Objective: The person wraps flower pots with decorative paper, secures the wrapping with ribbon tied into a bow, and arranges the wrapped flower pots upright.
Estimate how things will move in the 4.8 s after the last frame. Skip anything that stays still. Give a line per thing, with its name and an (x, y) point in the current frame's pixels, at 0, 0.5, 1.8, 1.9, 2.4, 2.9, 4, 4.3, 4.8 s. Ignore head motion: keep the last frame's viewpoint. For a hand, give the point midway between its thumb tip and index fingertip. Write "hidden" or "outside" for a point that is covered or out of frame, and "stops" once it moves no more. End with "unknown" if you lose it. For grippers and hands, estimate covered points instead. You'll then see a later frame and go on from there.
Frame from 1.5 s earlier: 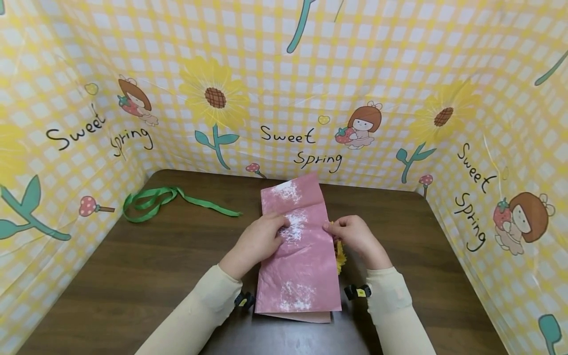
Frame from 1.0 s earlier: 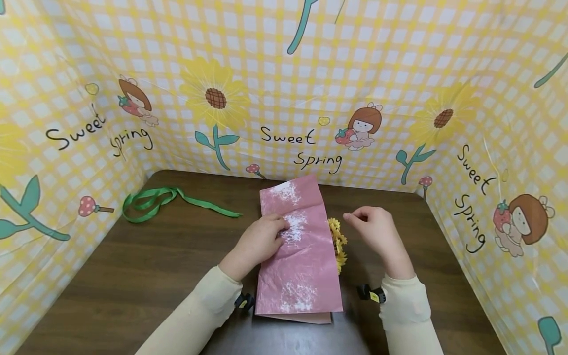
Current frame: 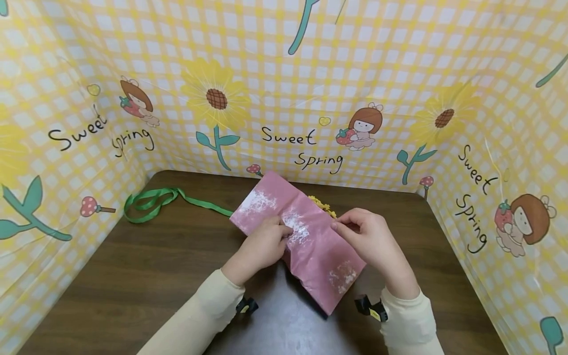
pink wrapping paper: (299, 240) (296, 234) (293, 228) stops
yellow flower pot: (322, 206) (316, 202) (301, 195) stops
left hand: (280, 235) (278, 235) (226, 224) (226, 227) (222, 228) (219, 228) (234, 199) (282, 228) (289, 236)
right hand: (322, 226) (300, 235) (282, 234) (282, 234) (283, 234) (282, 234) (282, 235) (284, 233) (293, 231)

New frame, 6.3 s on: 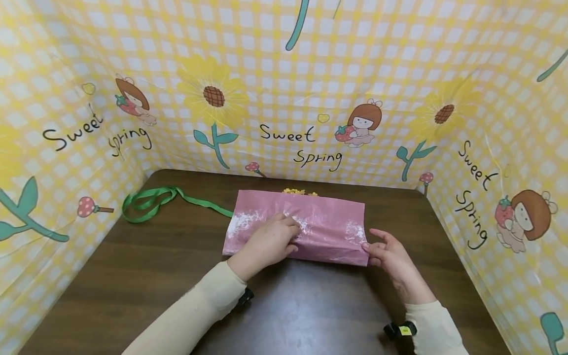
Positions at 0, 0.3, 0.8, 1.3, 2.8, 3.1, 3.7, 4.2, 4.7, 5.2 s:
left hand: (289, 239) (287, 239) (290, 239) (289, 240) (228, 204) (233, 205) (230, 216) (226, 240) (224, 234) (231, 241)
right hand: (357, 234) (360, 221) (302, 219) (289, 223) (279, 232) (277, 225) (276, 223) (274, 223) stops

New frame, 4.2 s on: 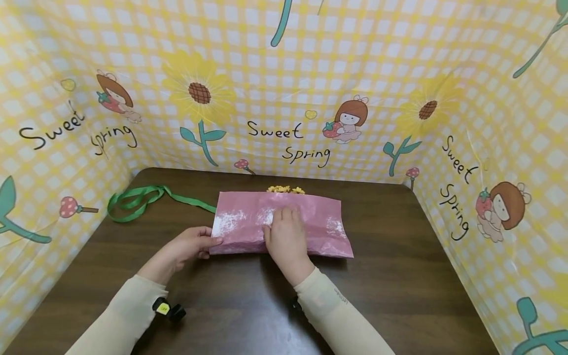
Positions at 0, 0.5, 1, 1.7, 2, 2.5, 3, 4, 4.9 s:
pink wrapping paper: (280, 225) (281, 224) (281, 225) (282, 225) (283, 226) (283, 225) (285, 225) (291, 226) (297, 226)
left hand: (215, 238) (213, 232) (220, 239) (220, 238) (222, 240) (219, 239) (222, 230) (235, 226) (249, 222)

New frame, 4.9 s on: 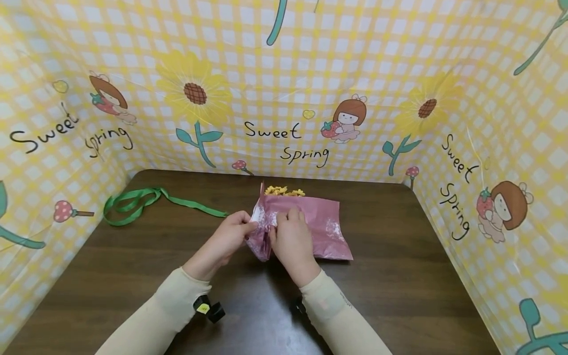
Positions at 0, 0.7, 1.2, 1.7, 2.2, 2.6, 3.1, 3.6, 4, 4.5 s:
left hand: (247, 224) (248, 224) (252, 228) (257, 230) (260, 231) (263, 233) (266, 236) stops
right hand: (267, 223) (263, 225) (261, 229) (262, 229) (265, 227) (268, 221) (264, 221) (271, 223) (277, 223) (281, 225)

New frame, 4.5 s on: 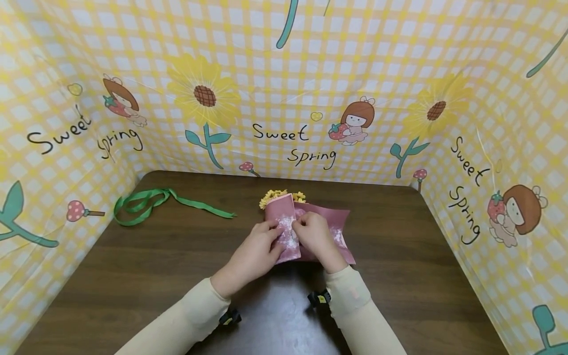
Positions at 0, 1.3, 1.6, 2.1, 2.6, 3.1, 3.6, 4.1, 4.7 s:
right hand: (289, 227) (289, 231) (286, 229) (285, 228) (300, 209) (328, 209) (339, 222) (336, 222) (335, 238)

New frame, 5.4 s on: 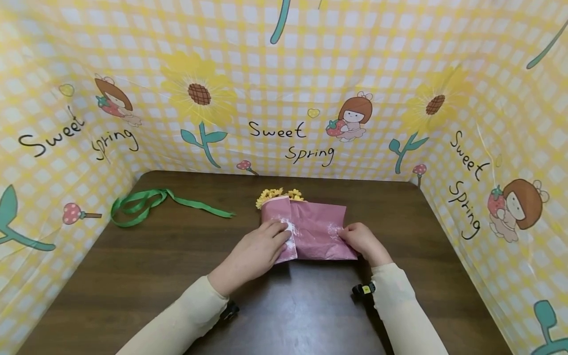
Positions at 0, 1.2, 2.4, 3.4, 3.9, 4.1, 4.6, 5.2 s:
right hand: (332, 236) (334, 200) (331, 236) (331, 234) (331, 231) (331, 231) (330, 232) (330, 227)

